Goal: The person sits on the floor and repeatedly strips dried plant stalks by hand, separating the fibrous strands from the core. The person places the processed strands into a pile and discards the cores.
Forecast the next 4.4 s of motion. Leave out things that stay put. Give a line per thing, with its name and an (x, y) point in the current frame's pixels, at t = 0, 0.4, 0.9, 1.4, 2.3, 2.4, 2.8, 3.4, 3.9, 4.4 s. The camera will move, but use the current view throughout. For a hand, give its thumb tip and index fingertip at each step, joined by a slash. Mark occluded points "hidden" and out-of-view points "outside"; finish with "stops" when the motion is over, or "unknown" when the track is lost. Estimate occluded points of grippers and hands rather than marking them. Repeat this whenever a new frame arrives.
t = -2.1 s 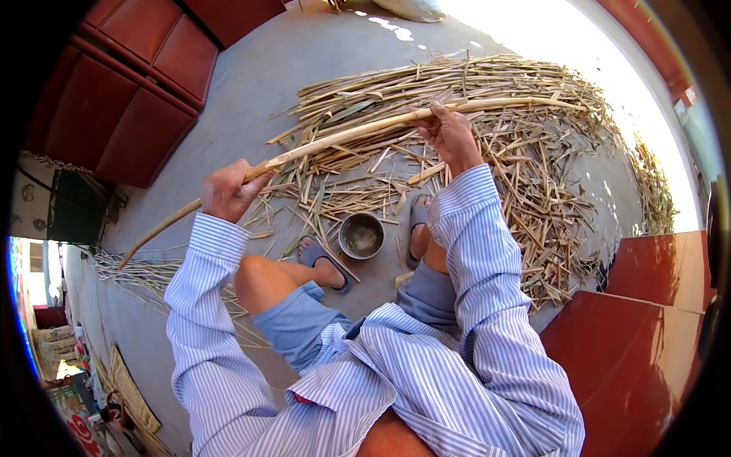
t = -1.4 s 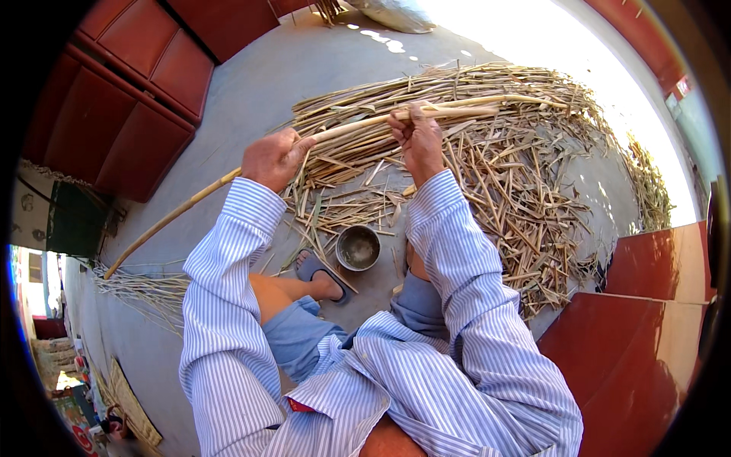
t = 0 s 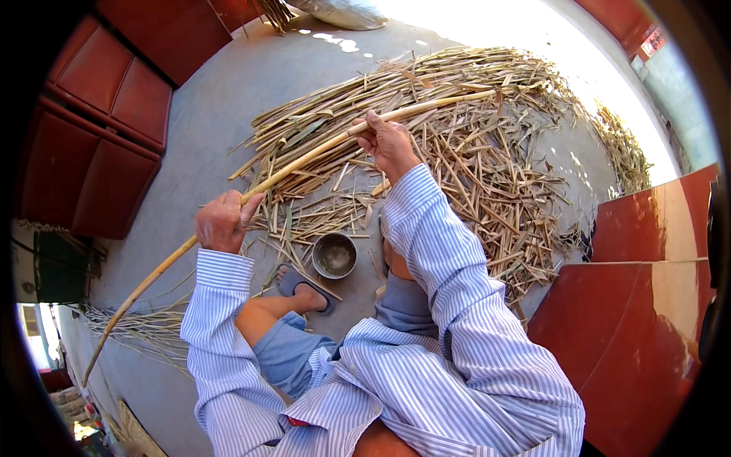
long dried reed stalk: (306, 158) (303, 164) (301, 159) (293, 166) (290, 129) (295, 148) (294, 176) (296, 173) (296, 160) (298, 137)
left hand: (260, 196)/(236, 211) (220, 223)/(197, 237) (244, 202)/(229, 213) (208, 231)/(190, 244) (225, 216)/(211, 240) (227, 232)/(215, 253) (176, 275)/(168, 285) (233, 241)/(216, 255) (226, 225)/(206, 242) (242, 210)/(224, 230)
right hand: (371, 112)/(362, 118) (417, 107)/(407, 109) (383, 110)/(370, 112) (392, 109)/(383, 112) (374, 106)/(361, 109) (371, 105)/(358, 102) (389, 106)/(376, 110) (367, 107)/(358, 112) (376, 106)/(367, 113) (397, 112)/(403, 126)

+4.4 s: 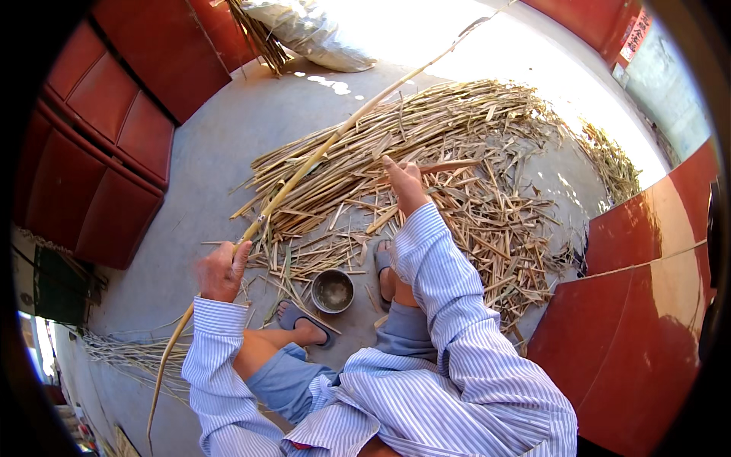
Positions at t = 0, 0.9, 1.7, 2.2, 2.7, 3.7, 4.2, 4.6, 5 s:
long dried reed stalk: (297, 178) (309, 210) (302, 210) (306, 205) (303, 224) (271, 237) (279, 216) (276, 205) (269, 240)
left hand: (248, 244)/(230, 262) (248, 265)/(236, 285) (256, 265)/(239, 282) (256, 260)/(241, 281) (216, 318)/(201, 331) (259, 260)/(245, 272) (280, 222)/(266, 235) (275, 210)/(260, 228) (289, 232)/(272, 240)
right hand: (386, 153)/(392, 166) (366, 154)/(356, 156) (365, 152)/(358, 163) (363, 161)/(358, 166) (430, 143)/(413, 134) (336, 156)/(336, 165) (316, 163)/(319, 170) (347, 153)/(344, 158) (413, 134)/(382, 132)

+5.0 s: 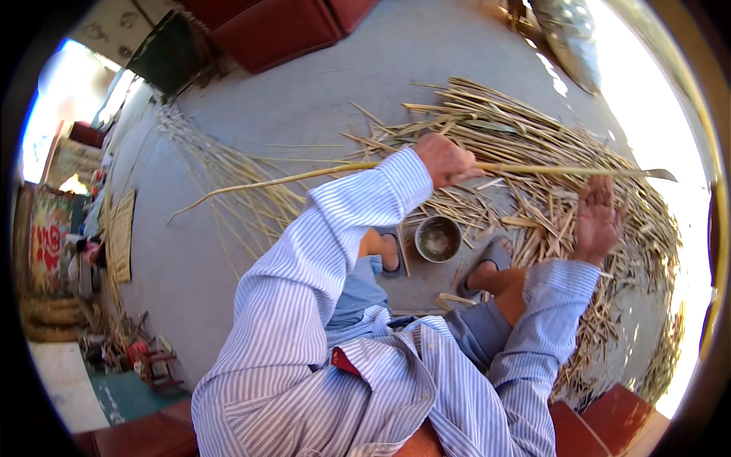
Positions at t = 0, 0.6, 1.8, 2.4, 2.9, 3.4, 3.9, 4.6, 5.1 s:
long dried reed stalk: (457, 166) (433, 165) (466, 151) (433, 147) (431, 143) (454, 136) (456, 150) (455, 138) (445, 157)
left hand: (483, 177)/(457, 167) (441, 175)/(423, 168) (470, 156)/(454, 151) (426, 151)/(410, 150) (427, 141)/(407, 142) (453, 137)/(432, 138) (475, 156)/(453, 152) (471, 145)/(457, 141) (479, 174)/(474, 160)
right hand: (623, 205)/(607, 178) (580, 172)/(572, 170) (559, 161)/(553, 162) (617, 204)/(609, 205) (609, 211)/(599, 212) (589, 207)/(585, 201) (577, 165)/(573, 167) (600, 188)/(599, 187) (569, 167)/(566, 171)

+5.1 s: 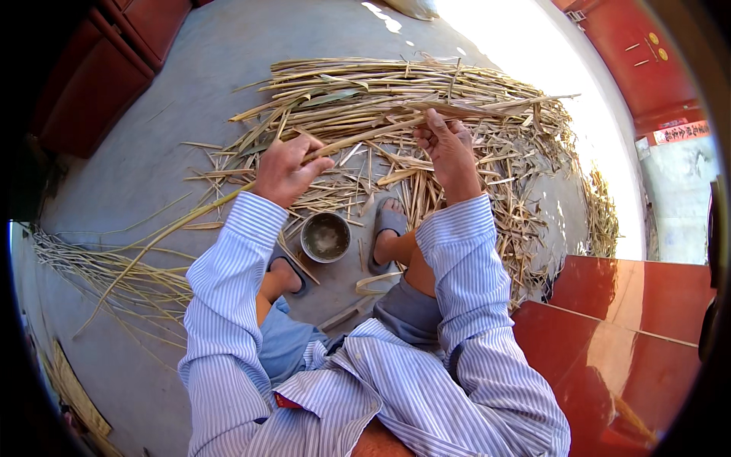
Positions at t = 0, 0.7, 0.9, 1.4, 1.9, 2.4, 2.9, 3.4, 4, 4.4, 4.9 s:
long dried reed stalk: (286, 166) (284, 149) (279, 145) (296, 163) (289, 154) (297, 154) (265, 152) (298, 168) (310, 168) (290, 168) (248, 182)
left hand: (331, 165)/(319, 152) (319, 146)/(307, 141) (303, 138)/(290, 135) (333, 145)/(322, 146) (338, 138)/(319, 132) (339, 144)/(319, 143) (295, 149)/(272, 150) (336, 155)/(325, 168) (345, 158)/(326, 159) (329, 153)/(306, 167) (273, 171)/(252, 183)
right hand: (433, 111)/(429, 115) (436, 102)/(423, 115) (430, 101)/(418, 114) (430, 111)/(420, 110) (406, 112)/(394, 113) (463, 111)/(452, 112) (498, 142)/(483, 142) (480, 121)/(472, 112) (474, 117)/(468, 120) (483, 117)/(476, 110) (522, 150)/(509, 144)

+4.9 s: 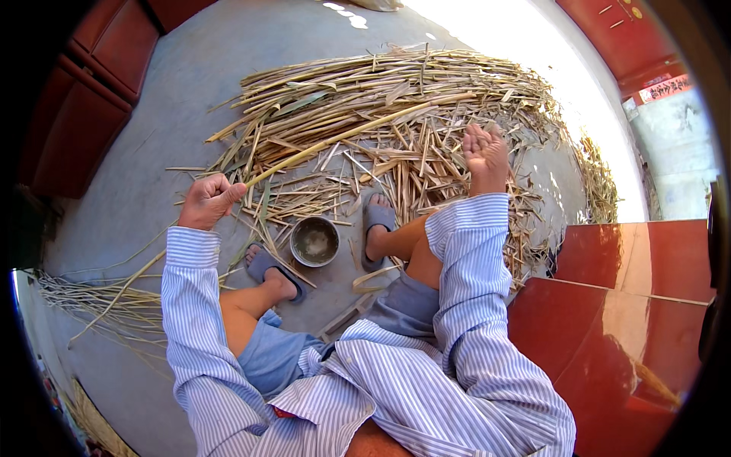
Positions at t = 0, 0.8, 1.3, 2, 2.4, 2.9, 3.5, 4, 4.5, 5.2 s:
long dried reed stalk: (223, 200) (243, 214) (220, 218) (240, 231) (231, 224) (248, 223) (186, 197) (149, 240) (163, 245) (163, 245)
left hand: (244, 185)/(228, 200) (274, 204)/(255, 213) (246, 200)/(230, 218) (269, 222)/(248, 226) (261, 220)/(238, 225) (278, 221)/(255, 225) (260, 192)/(237, 191) (231, 217)/(227, 224) (164, 280)/(161, 276) (316, 246)/(314, 237)
right hand: (497, 125)/(482, 120) (464, 107)/(458, 110) (478, 110)/(470, 103) (469, 119)/(462, 122) (480, 119)/(461, 112) (472, 122)/(464, 122) (464, 124)/(459, 123) (281, 181)/(278, 187) (434, 133)/(423, 139) (338, 165)/(340, 165)

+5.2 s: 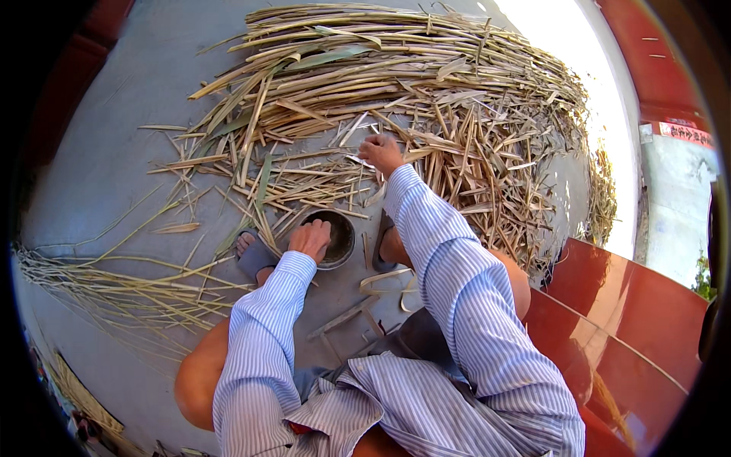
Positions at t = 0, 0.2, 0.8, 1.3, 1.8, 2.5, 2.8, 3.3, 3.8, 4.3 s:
long dried reed stalk: hidden (387, 102) (385, 102) (402, 118) (446, 132) (414, 140) (405, 132) (407, 127) (426, 117) (307, 122)
left hand: (326, 241)/(325, 229) (322, 242)/(325, 229) (338, 235)/(332, 234) (340, 140)/(329, 117) (269, 184)/(240, 190) (405, 164)/(369, 136) (328, 135)/(294, 127) (389, 154)/(341, 138) (332, 129)/(295, 123) (205, 173)/(212, 169)
right hand: (366, 143)/(367, 141) (376, 104)/(379, 97) (376, 99)/(383, 100) (392, 109)/(393, 111) (492, 108)/(481, 107) (460, 110)/(449, 101) (497, 94)/(477, 87) (491, 100)/(465, 94) (539, 106)/(523, 104) (516, 94)/(502, 86)

